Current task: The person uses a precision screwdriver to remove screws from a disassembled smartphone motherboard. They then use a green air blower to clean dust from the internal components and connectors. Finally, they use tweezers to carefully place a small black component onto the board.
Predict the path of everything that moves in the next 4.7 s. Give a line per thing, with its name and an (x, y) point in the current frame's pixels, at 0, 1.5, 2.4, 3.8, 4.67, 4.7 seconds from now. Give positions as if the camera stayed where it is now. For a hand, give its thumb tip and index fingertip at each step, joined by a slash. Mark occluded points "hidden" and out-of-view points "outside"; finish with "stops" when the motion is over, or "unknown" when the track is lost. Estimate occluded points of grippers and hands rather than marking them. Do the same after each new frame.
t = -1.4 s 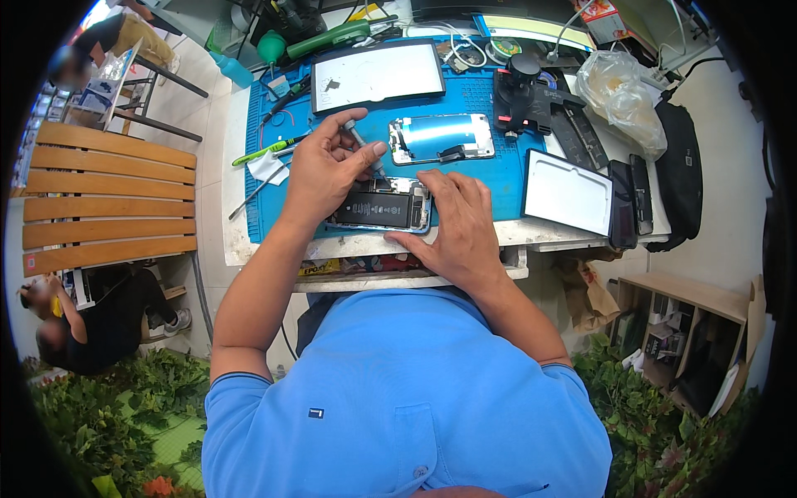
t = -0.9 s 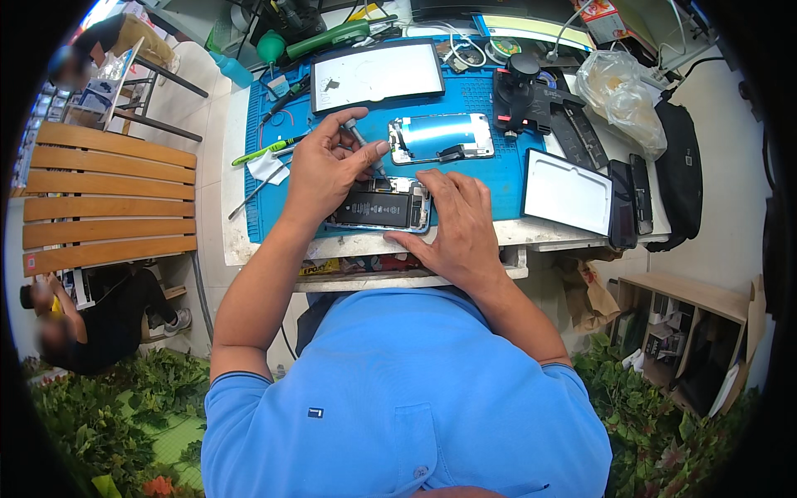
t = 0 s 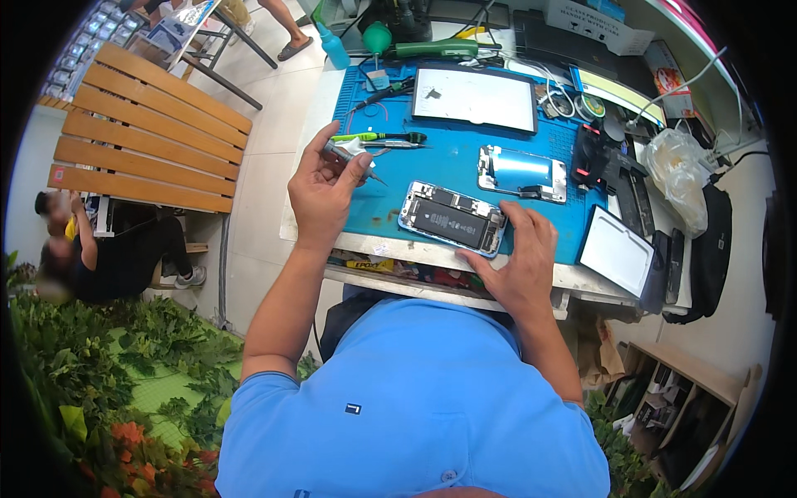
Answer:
open smartphone body with black battery: (452, 219) (454, 220) (428, 213) (429, 213) (453, 219) (453, 219)
right hand: (466, 254)/(505, 204) (467, 254)/(506, 204) (404, 250)/(423, 188) (400, 238)/(424, 179) (484, 255)/(511, 212) (484, 255)/(511, 212)

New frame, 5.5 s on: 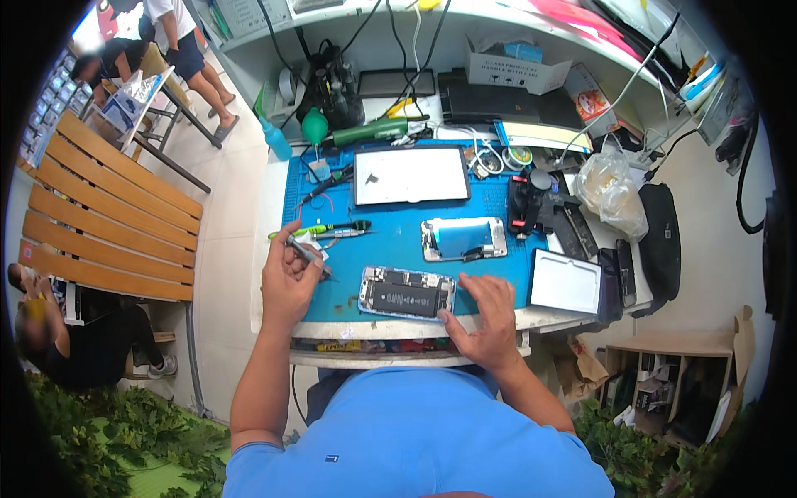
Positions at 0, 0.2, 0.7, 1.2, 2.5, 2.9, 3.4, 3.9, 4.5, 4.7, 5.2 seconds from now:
left hand: (318, 261)/(299, 224) (319, 261)/(299, 224) (321, 257)/(300, 220) (322, 255)/(301, 219) (319, 252)/(294, 218) (319, 251)/(293, 218) (317, 250)/(291, 213) (320, 255)/(297, 214) (317, 256)/(292, 217) (316, 255)/(289, 218) (298, 251)/(271, 214)
right hand: (445, 316)/(464, 278) (443, 316)/(462, 277) (443, 313)/(462, 273) (445, 311)/(464, 269) outside (498, 481)/outside (405, 328)/(387, 292) (359, 287)/(359, 265) (357, 264)/(360, 261) (385, 234)/(392, 231) (434, 235)/(415, 225)

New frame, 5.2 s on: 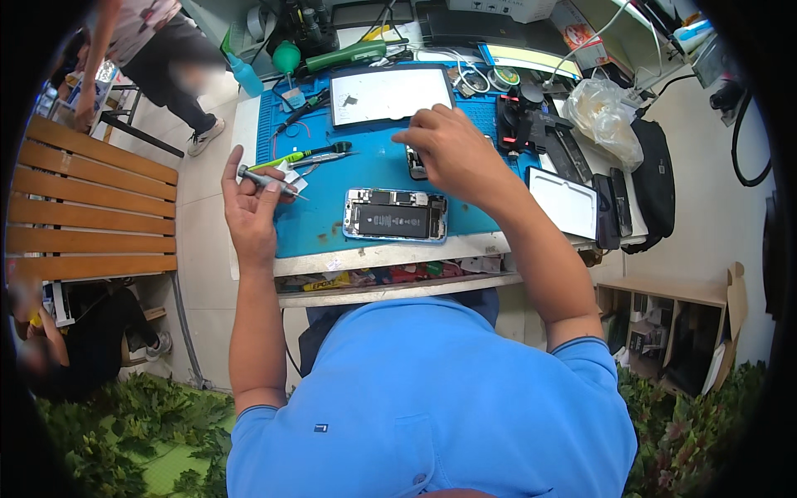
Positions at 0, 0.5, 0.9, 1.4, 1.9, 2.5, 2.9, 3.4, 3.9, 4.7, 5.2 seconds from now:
gray precision screwdriver: (273, 183) (271, 186) (271, 186) (269, 184) (288, 193) hidden hidden hidden hidden hidden hidden
white phone screen assembly with blue backing: (417, 162) (417, 162) (417, 162) (417, 162) (454, 159) (444, 154) (399, 155) stops
open smartphone body with black battery: (395, 215) (395, 215) (395, 215) (395, 215) (395, 215) (395, 215) (395, 215) (395, 215) (384, 217) (380, 218) (378, 220)
left hand: (275, 181)/(245, 148) (274, 182)/(246, 147) (276, 182)/(248, 147) (276, 181)/(250, 144) (303, 221)/(309, 167) (321, 206)/(315, 169) (373, 159)/(354, 163) (363, 178)/(351, 182) (355, 198)/(349, 195) (360, 202)/(354, 197) (360, 209)/(354, 200)
right hand: (421, 153)/(400, 144) (448, 217)/(423, 207) (450, 215)/(417, 204) (444, 213)/(414, 196) (473, 176)/(451, 125) (465, 180)/(454, 129) (420, 181)/(408, 130) (419, 179)/(405, 134) (398, 211)/(384, 186) (395, 216)/(373, 199) (397, 217)/(372, 195)

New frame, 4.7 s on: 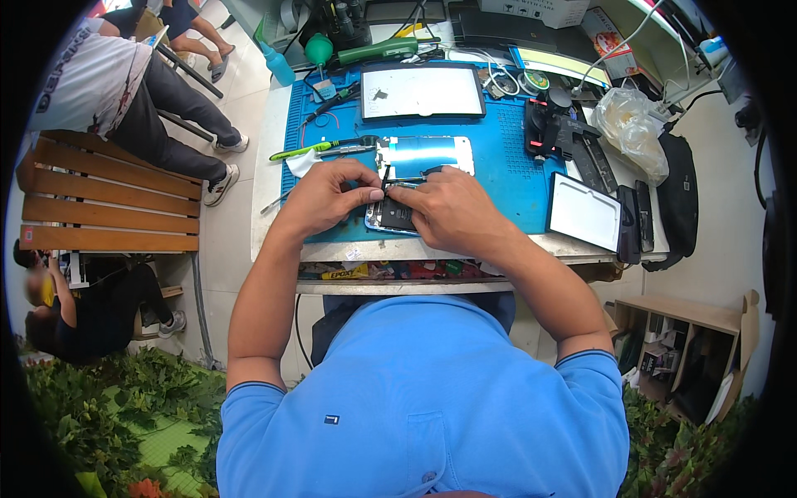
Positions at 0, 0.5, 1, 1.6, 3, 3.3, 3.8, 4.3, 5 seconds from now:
open smartphone body with black battery: (402, 213) (401, 214) (401, 213) (412, 211) (405, 213) (419, 210) stops
left hand: (384, 196)/(378, 190) (384, 203)/(378, 193) (381, 198)/(374, 190) (382, 200)/(373, 191) (381, 197)/(374, 186) (356, 141)/(355, 132) (378, 101)/(370, 98) (381, 103)/(380, 97) (373, 100)/(369, 92)
right hand: (418, 211)/(397, 193) (420, 213)/(397, 189) (421, 222)/(397, 194) (427, 200)/(409, 184) (424, 212)/(400, 194) (462, 161)/(451, 140) (478, 179)/(472, 164) (473, 186)/(469, 171) (465, 194)/(463, 177)

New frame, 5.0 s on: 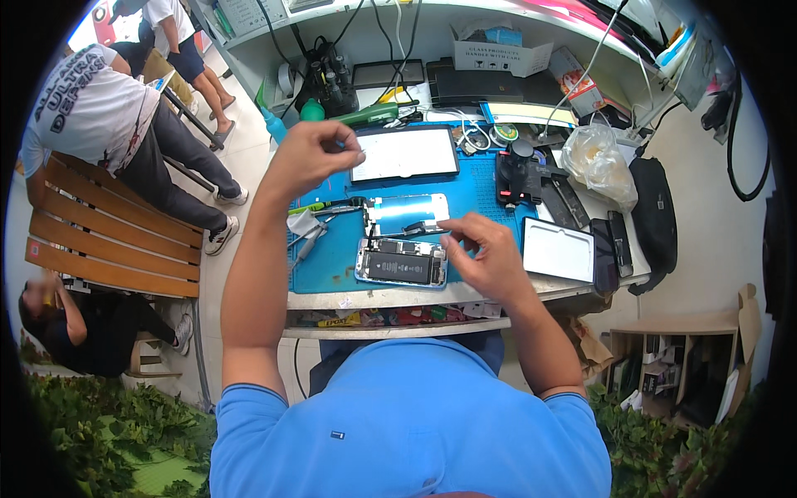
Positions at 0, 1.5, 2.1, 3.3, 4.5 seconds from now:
small dark metal bracket: hidden (376, 279) (377, 257) stops
left hand: (360, 165)/(357, 157) (375, 275)/(368, 278) (372, 271)/(374, 262) (371, 261)/(367, 251) (370, 258)/(373, 263)
right hand: (442, 245)/(440, 230) (385, 289)/(379, 271) (386, 255)/(380, 251) (386, 260)/(386, 252) (381, 267)/(388, 256)

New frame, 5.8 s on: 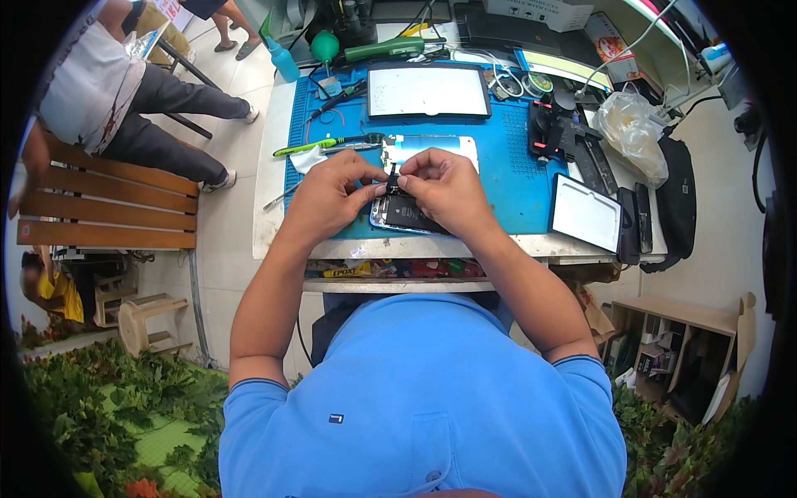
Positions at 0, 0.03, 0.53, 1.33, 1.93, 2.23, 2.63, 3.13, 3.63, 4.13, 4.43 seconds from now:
open smartphone body with black battery: (412, 213) (412, 213) (408, 211) (398, 211) (401, 211) (397, 211) (397, 210) (395, 211) (395, 211) (410, 210) (415, 207)
left hand: (381, 191)/(382, 178) (381, 191)/(382, 179) (372, 196)/(376, 184) (376, 197)/(379, 187) (376, 198)/(373, 187) (377, 198)/(373, 187) (378, 197)/(373, 187) (378, 197)/(377, 189) (376, 207)/(380, 195) (380, 208)/(383, 197) (379, 170)/(371, 165)
right hand: (401, 181)/(401, 175) (400, 181)/(400, 175) (413, 188)/(411, 180) (402, 200)/(404, 194) (402, 202)/(402, 195) (402, 214)/(403, 206) (402, 213)/(404, 203) (401, 217)/(408, 206) (403, 219)/(405, 200) (407, 225)/(404, 193) (409, 227)/(405, 196)

